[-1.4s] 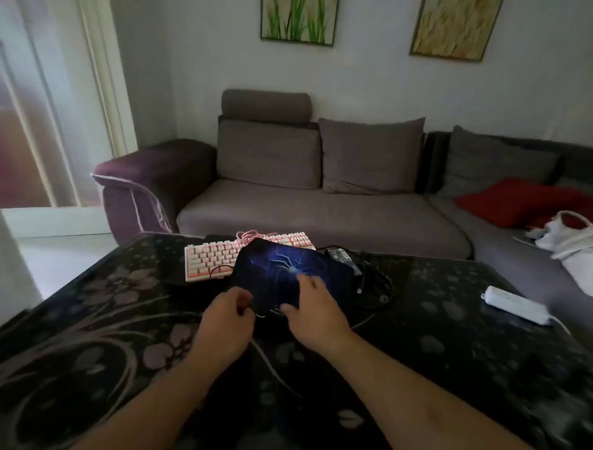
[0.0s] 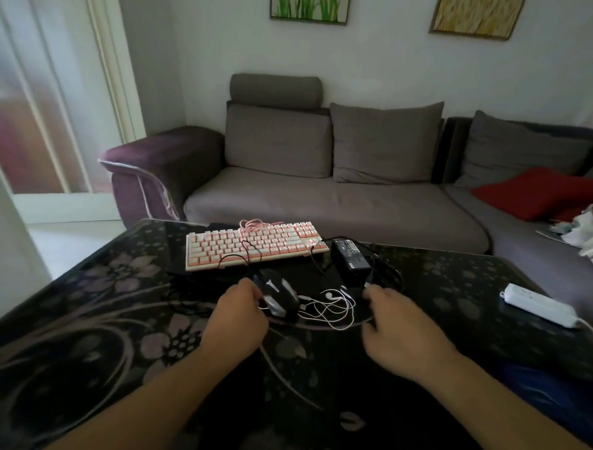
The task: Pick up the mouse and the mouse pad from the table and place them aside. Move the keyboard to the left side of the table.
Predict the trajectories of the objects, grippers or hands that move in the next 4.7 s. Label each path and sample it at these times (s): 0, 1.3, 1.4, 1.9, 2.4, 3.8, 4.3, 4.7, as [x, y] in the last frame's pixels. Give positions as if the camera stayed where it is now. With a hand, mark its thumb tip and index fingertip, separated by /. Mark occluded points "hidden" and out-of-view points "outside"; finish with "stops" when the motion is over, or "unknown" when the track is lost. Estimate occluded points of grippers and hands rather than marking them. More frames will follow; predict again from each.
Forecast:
blue spider-print mouse pad: [547, 401] [547, 401] [547, 401] [547, 401] [559, 427] [512, 351] stops
black and silver wired mouse: [277, 292] [587, 339] outside outside outside outside hidden hidden
black power adapter brick: [350, 258] [350, 258] [350, 258] [350, 258] [350, 258] [350, 258] [350, 258] [343, 245]
left hand: [255, 313]/[263, 302] [444, 304]/[459, 255] [472, 338]/[483, 290] [384, 350]/[394, 346] [571, 441]/[535, 385] [427, 335]/[431, 341] [265, 266]/[247, 219] [271, 255]/[255, 224]
right hand: [370, 326]/[367, 299] [567, 270]/[563, 271] outside [560, 404]/[576, 407] outside [513, 384]/[508, 364] [303, 268]/[321, 247] [323, 256]/[335, 236]

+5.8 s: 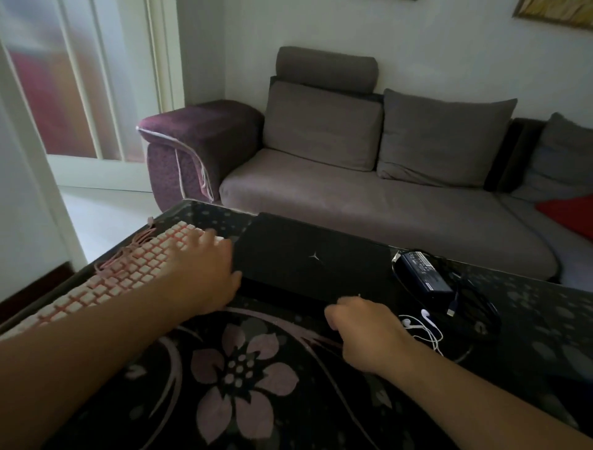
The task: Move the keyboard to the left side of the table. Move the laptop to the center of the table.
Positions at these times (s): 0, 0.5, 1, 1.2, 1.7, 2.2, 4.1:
white wired earphones: [419, 332] [403, 354] [395, 352] [395, 352] [395, 352] [395, 352] [177, 320]
closed black laptop: [315, 262] [315, 262] [309, 262] [305, 260] stops
black power adapter brick: [424, 276] [424, 276] [424, 276] [424, 276] [423, 270] [471, 277] [545, 308]
black power cord with plug: [474, 306] [474, 306] [474, 306] [474, 306] [485, 305] [511, 329] outside
left hand: [246, 270]/[228, 241] [283, 272]/[260, 250] [260, 262]/[244, 252] [259, 270]/[240, 256] [369, 291]/[373, 274] [472, 285]/[467, 283] [233, 325]/[213, 275]
right hand: [343, 336]/[328, 318] [383, 300]/[390, 305] [356, 298]/[378, 273] [357, 292]/[371, 272] [413, 286]/[455, 261] [478, 303]/[494, 287] [415, 343]/[411, 326]

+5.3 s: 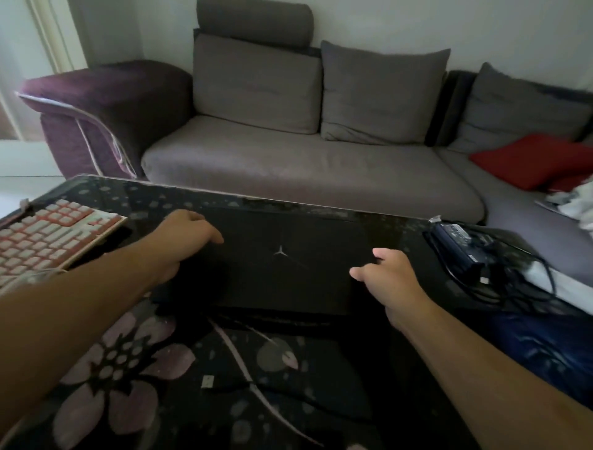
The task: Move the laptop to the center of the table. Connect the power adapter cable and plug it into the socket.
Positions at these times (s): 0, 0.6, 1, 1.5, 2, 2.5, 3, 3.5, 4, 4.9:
closed black laptop: [280, 258] [307, 295] [306, 292] [310, 275] stops
black power cord with plug: [511, 269] [511, 269] [511, 269] [511, 269] [511, 269] [511, 269] [511, 269] [491, 244] [496, 250] [539, 285]
left hand: [221, 244]/[216, 229] [233, 289]/[212, 248] [204, 312]/[195, 268] [218, 290]/[211, 248] [256, 314]/[275, 291] [328, 427]/[336, 426] [530, 357]/[550, 348] [481, 276]/[493, 267] [501, 268]/[507, 259] [535, 210]/[561, 177]
right hand: [355, 271]/[378, 245] [399, 320]/[418, 286] [402, 326]/[425, 297] [390, 301]/[406, 283] [398, 344]/[396, 327] outside/[407, 420] outside/[591, 366] [483, 263]/[498, 262] [520, 255]/[517, 237] outside

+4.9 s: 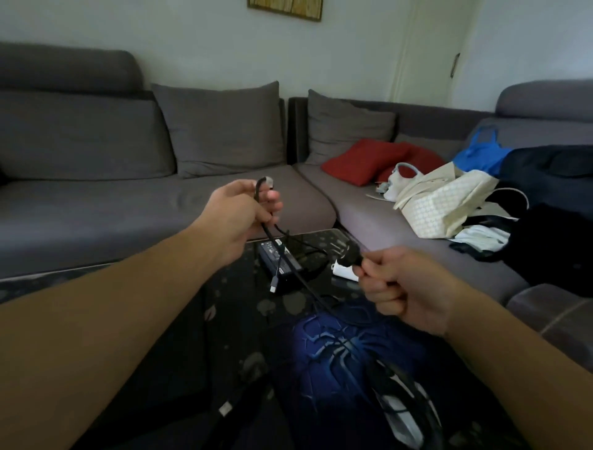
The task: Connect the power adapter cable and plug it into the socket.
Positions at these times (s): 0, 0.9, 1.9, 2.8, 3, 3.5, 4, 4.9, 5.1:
black power cord with plug: [310, 283] [245, 304] [310, 315] [388, 264] [357, 272] [321, 267] [318, 289] [345, 300] [350, 299]
left hand: [266, 223]/[273, 190] [162, 108]/[179, 126] [198, 321]/[192, 291] [242, 236]/[247, 264] [279, 261]/[274, 277] [267, 334]/[285, 323] [287, 373]/[299, 375] [304, 275]/[287, 274] [291, 277]/[282, 280]
right hand: [361, 268]/[361, 274] [405, 286]/[406, 301] [275, 356]/[255, 401] [378, 261]/[384, 294] [360, 285]/[357, 300] [294, 270]/[277, 272] [302, 285]/[288, 291] [329, 293]/[310, 302] [333, 294]/[314, 302]

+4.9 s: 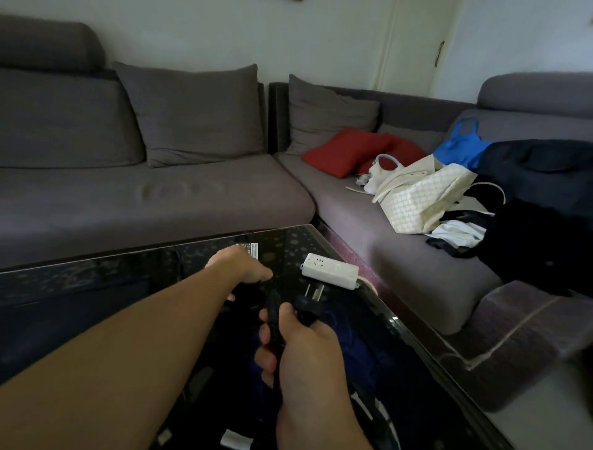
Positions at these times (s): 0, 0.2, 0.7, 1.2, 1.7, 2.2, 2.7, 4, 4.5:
black power adapter brick: [248, 260] [236, 267] [105, 233] outside outside outside outside outside outside
black power cord with plug: [304, 310] [310, 308] [241, 287] [75, 319] [103, 330] [110, 343] [115, 345] [92, 378] [226, 296]
left hand: [267, 278]/[249, 277] [250, 282]/[241, 284] [108, 214]/[154, 234] outside outside outside outside outside outside
right hand: [282, 306]/[259, 317] [285, 307]/[264, 317] [174, 304]/[161, 301] outside outside outside outside outside [114, 342]/[86, 394]

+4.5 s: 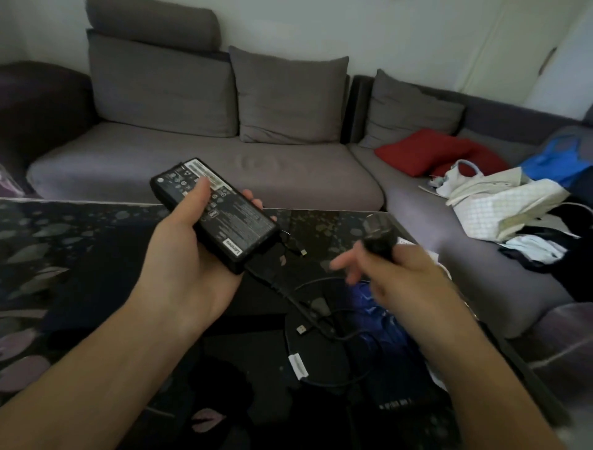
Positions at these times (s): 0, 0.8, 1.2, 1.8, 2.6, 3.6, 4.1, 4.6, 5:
closed black laptop: [111, 278] [111, 278] [111, 278] [111, 278] [111, 278] [111, 278] [111, 278] [111, 278] [181, 262]
black power adapter brick: [215, 212] [225, 186] [236, 187] [291, 211] [341, 225] [336, 230] [340, 234] [344, 239] [344, 239]
black power cord with plug: [376, 241] [415, 197] [379, 196] [349, 247] [297, 238] [297, 238] [297, 238] hidden hidden
left hand: [208, 181]/[238, 184] [230, 170]/[251, 163] [257, 197]/[256, 181] [304, 214]/[300, 209] [290, 240]/[295, 228] [219, 118]/[228, 95] [228, 136]/[240, 121] [196, 201]/[203, 190] [181, 246]/[169, 216]
right hand: [354, 241]/[335, 266] [389, 205]/[380, 199] [372, 211]/[358, 191] [369, 247]/[370, 243] [327, 228]/[337, 209] [329, 247]/[353, 229] [268, 192]/[259, 187] [236, 192]/[231, 190] [238, 210]/[235, 206]

